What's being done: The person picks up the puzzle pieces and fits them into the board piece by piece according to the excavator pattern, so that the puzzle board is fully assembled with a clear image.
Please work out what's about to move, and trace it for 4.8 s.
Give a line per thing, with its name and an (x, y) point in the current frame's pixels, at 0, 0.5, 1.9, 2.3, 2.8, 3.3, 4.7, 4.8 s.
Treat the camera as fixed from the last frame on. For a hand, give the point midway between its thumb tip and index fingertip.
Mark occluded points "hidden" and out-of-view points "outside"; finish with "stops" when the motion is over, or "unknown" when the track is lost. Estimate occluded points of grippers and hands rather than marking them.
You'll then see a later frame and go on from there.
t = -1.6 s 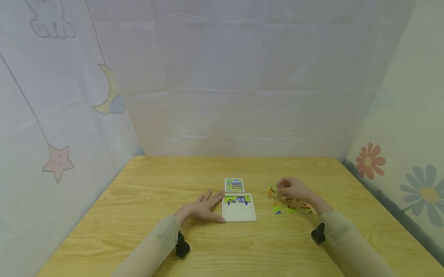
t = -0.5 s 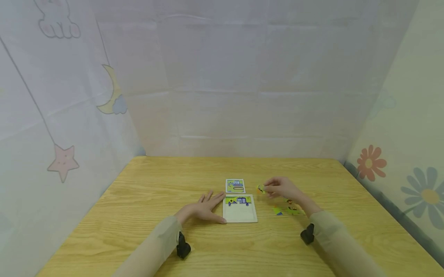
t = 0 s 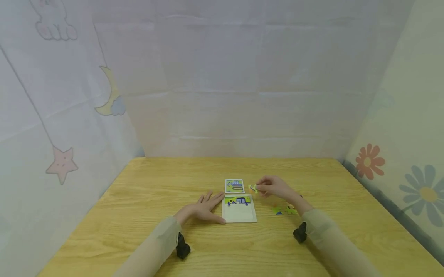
green and orange puzzle piece: (253, 189) (245, 192) (234, 202) (231, 205) stops
right hand: (251, 187) (243, 189) (232, 198) (230, 202) (228, 204) stops

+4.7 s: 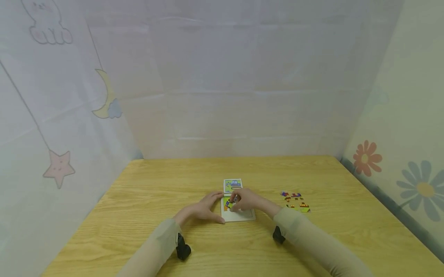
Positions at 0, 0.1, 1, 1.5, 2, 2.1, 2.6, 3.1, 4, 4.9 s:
right hand: (226, 207) (226, 207) (230, 196) (243, 187) (257, 184) (259, 184) (270, 185) (277, 187) (281, 197) (280, 197)

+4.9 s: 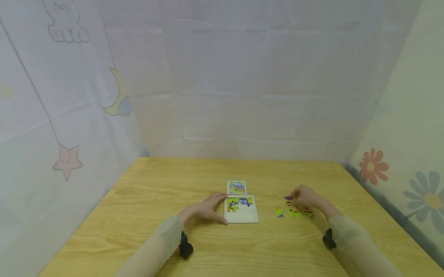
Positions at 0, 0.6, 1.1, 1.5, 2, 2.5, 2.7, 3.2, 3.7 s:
blue, green and red puzzle piece: (289, 200) (282, 202) (282, 203) (281, 203) (281, 199) (273, 195) (268, 195) (257, 194) (247, 196)
right hand: (284, 201) (284, 199) (277, 202) (277, 203) (277, 197) (269, 192) (264, 192) (253, 193) (245, 194)

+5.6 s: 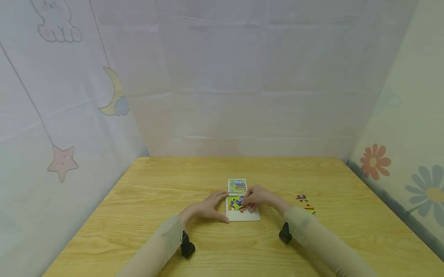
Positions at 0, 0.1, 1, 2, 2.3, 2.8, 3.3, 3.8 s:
right hand: (238, 203) (238, 203) (235, 205) (237, 206) (237, 205) (246, 195) (260, 190) (277, 184)

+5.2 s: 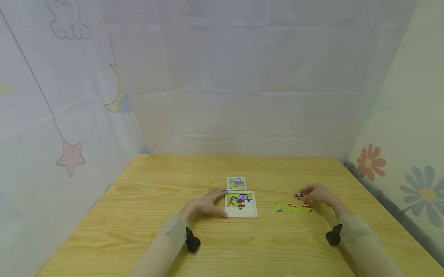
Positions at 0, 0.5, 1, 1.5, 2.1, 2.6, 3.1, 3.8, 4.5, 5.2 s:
red and purple striped puzzle piece: (299, 196) (299, 195) (299, 194) (297, 193) (289, 188) (278, 187) (269, 186) (263, 188) (252, 196) (249, 202)
right hand: (295, 196) (297, 197) (296, 196) (295, 193) (285, 185) (275, 185) (266, 184) (257, 186) (250, 193) (246, 199)

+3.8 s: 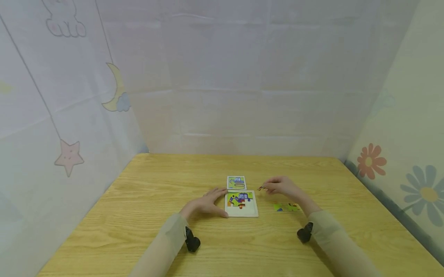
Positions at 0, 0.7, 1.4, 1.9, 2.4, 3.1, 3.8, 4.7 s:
red and purple striped puzzle piece: (263, 188) (252, 195) (249, 202) stops
right hand: (257, 186) (250, 192) (245, 198) (246, 200) (245, 201) (245, 198) (251, 190) (265, 194)

